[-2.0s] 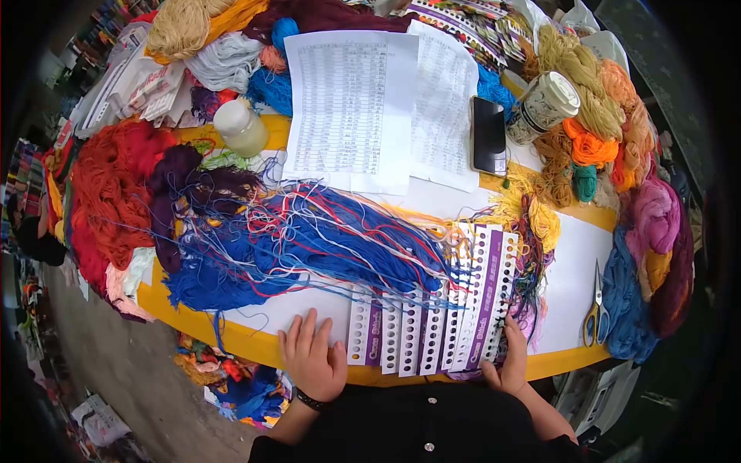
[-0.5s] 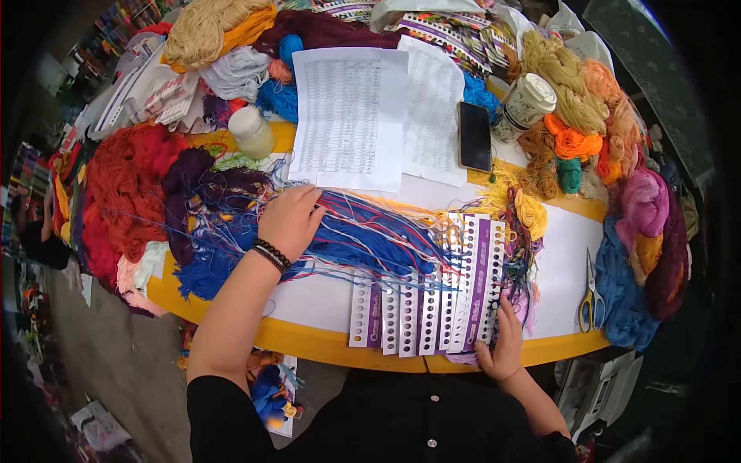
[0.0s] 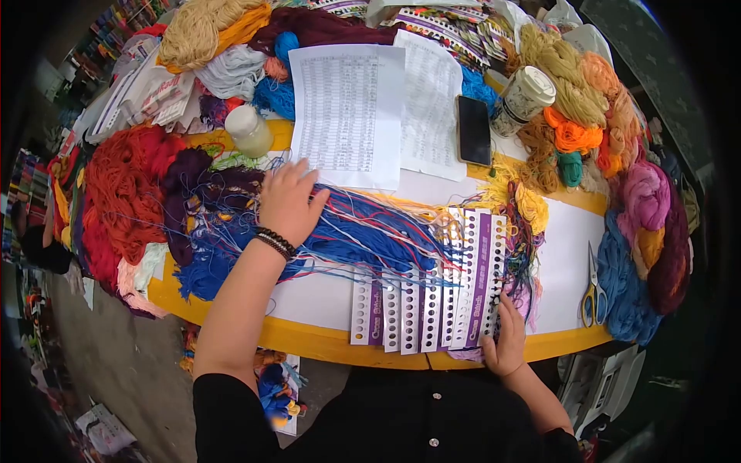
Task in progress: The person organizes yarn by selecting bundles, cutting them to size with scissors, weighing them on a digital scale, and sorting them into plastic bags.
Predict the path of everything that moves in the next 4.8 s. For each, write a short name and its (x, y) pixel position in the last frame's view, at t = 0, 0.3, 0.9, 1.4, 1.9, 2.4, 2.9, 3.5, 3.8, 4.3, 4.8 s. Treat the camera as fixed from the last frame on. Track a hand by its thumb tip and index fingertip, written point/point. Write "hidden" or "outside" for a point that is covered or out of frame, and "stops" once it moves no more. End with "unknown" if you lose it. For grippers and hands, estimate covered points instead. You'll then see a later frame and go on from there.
left hand: (324, 191)/(313, 174) (326, 193)/(310, 177) (347, 200)/(338, 181) (357, 200)/(353, 175) (361, 200)/(360, 172) (344, 288)/(324, 249) (431, 354)/(411, 327) (426, 347)/(429, 320) unknown

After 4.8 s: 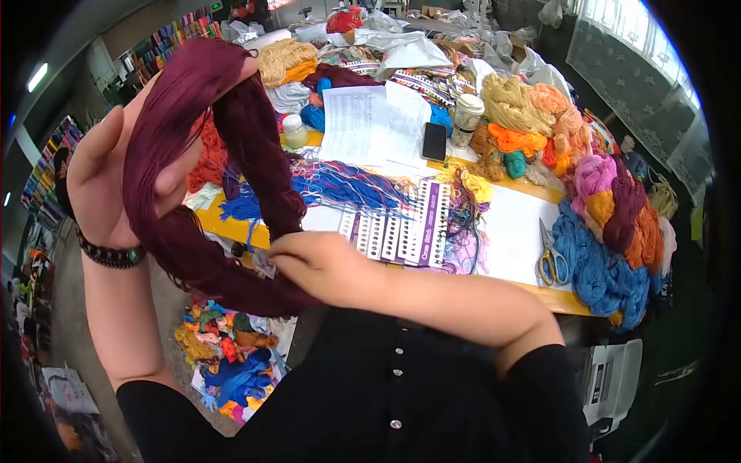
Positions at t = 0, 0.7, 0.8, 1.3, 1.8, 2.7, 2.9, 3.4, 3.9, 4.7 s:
maroon yarn hank: (208, 179) (314, 236) (312, 244) (303, 284) (311, 267) (394, 252) (393, 254) (289, 224) (414, 142) (401, 257)
yellow-handled scissors: (549, 256) (549, 256) (549, 256) (549, 256) (549, 256) (549, 256) (549, 256) (547, 249) (544, 257) (496, 314)
left hand: (118, 104)/(196, 63) (316, 336)/(325, 318) (339, 319)/(345, 300) (203, 262)/(203, 248) (197, 267)/(167, 260) (368, 278)/(384, 279) (360, 290)/(374, 283) (184, 141)/(211, 100) outside (283, 217)/(293, 207)
right hand: (282, 260)/(274, 254) (281, 242)/(266, 201) (270, 254)/(257, 202) (338, 254)/(340, 218) (380, 212)/(412, 169) (372, 212)/(390, 171) (385, 215)/(399, 189) (539, 260)/(542, 258) (546, 269)/(557, 268) (503, 323)/(500, 324)

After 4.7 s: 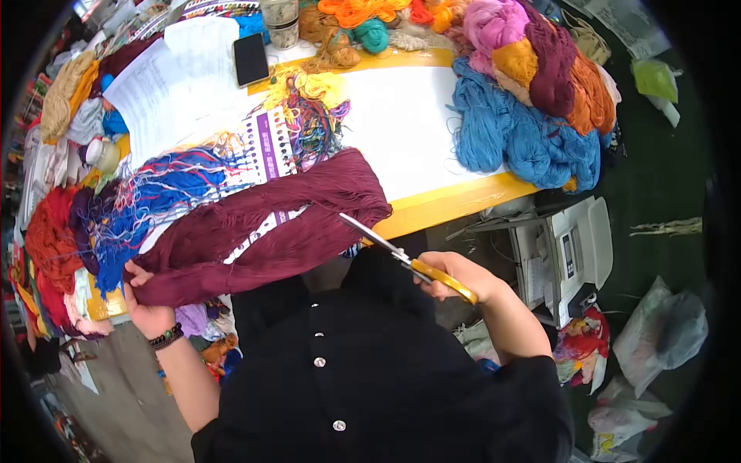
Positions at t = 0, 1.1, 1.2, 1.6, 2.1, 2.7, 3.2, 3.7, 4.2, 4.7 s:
maroon yarn hank: (264, 231) (253, 236) (253, 236) (253, 235) (249, 238) (245, 240) (244, 241) (238, 240) stops
yellow-handled scissors: (411, 263) (363, 245) (364, 244) (356, 252) (321, 234) (295, 219) (282, 207) (279, 273) (262, 284) (224, 282)
left hand: (126, 286)/(128, 262) (129, 290)/(129, 283) (129, 290)/(129, 283) (130, 292)/(129, 283) (132, 290)/(130, 278) (134, 289)/(133, 274) (134, 288)/(133, 274) (131, 294)/(129, 283) stops
right hand: (422, 290)/(420, 281) (381, 262)/(398, 268) (381, 260)/(397, 267) (374, 266)/(386, 270) (338, 258)/(358, 256) (309, 229)/(342, 240) (302, 219)/(330, 230) (304, 293)/(329, 280) (284, 303)/(310, 292) (261, 313)/(270, 296)

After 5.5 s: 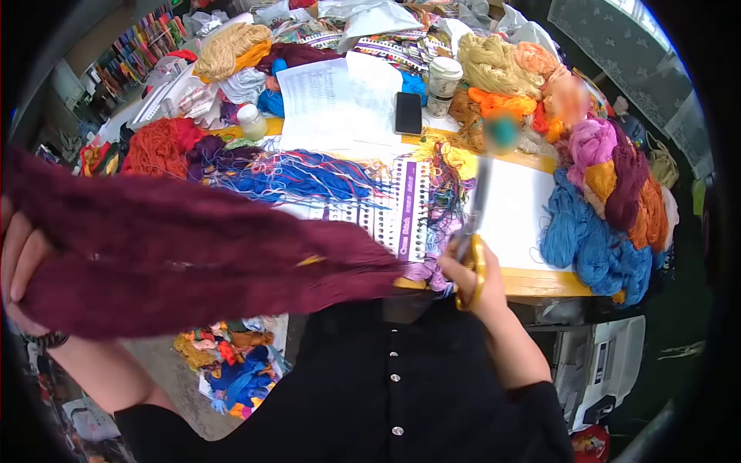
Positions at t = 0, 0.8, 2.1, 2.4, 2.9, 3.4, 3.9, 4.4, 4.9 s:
maroon yarn hank: (185, 257) (226, 278) (247, 293) (249, 297) (253, 299) (222, 275) (102, 214) (199, 287) (352, 312)
yellow-handled scissors: (474, 235) (279, 304) (264, 303) (264, 304) (281, 301) (507, 205) (519, 210) stops
left hand: (15, 198)/(22, 202) (211, 280)/(215, 281) (235, 313)/(241, 318) (237, 318)/(244, 321) (244, 314)/(253, 316) (121, 220)/(131, 222) unknown
right hand: (442, 260)/(450, 253) (278, 309)/(286, 326) (267, 319)/(289, 321) (269, 319)/(291, 321) (280, 316)/(309, 323) (500, 204)/(511, 219) (400, 237)/(402, 195) (331, 347)/(323, 339) (428, 332)/(424, 327)

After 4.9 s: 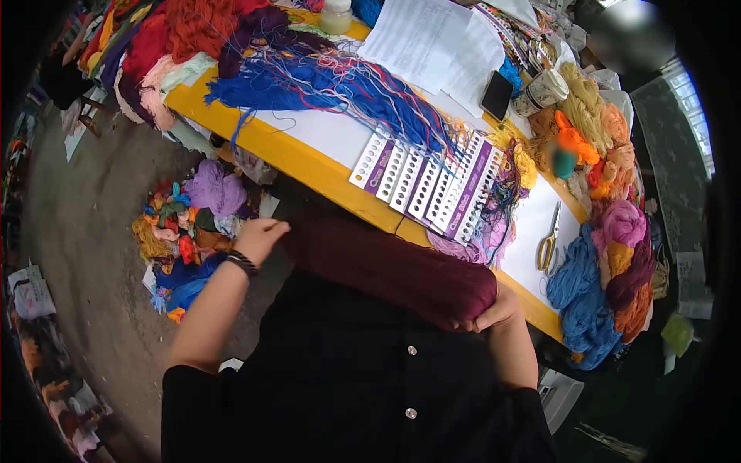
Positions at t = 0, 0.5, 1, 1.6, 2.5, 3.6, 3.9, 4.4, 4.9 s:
maroon yarn hank: (388, 273) (403, 269) (414, 254) (424, 267) (433, 309) (405, 277) (411, 245) (477, 244) (476, 319)
left hand: (282, 226)/(279, 229) (300, 212)/(302, 215) (178, 196)/(177, 201) (344, 247)/(348, 247) (437, 284)/(431, 280) (248, 188)/(246, 180) (358, 292)/(372, 267) (476, 259)/(475, 269) (485, 310)/(479, 322)
right hand: (479, 332)/(473, 324) (482, 319)/(470, 314) (505, 274)/(488, 286) (473, 326)/(458, 317) (438, 356)/(429, 335) (440, 353)/(415, 312) (457, 272)/(395, 242) (483, 291)/(457, 262) (451, 357)/(440, 360)

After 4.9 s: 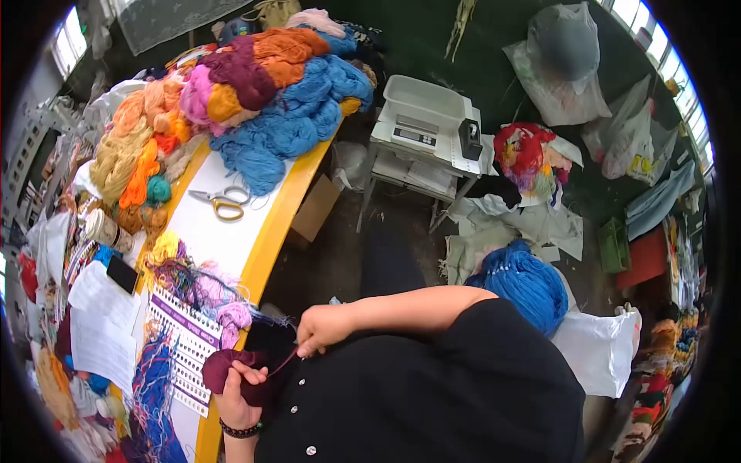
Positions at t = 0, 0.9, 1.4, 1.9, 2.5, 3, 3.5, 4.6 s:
maroon yarn hank: (235, 373) hidden hidden (356, 119) (337, 163) (333, 162) (330, 177) (290, 256)
clear plastic tray: (425, 101) (425, 101) (425, 101) (425, 101) (425, 101) (425, 100) (420, 97) (377, 116)

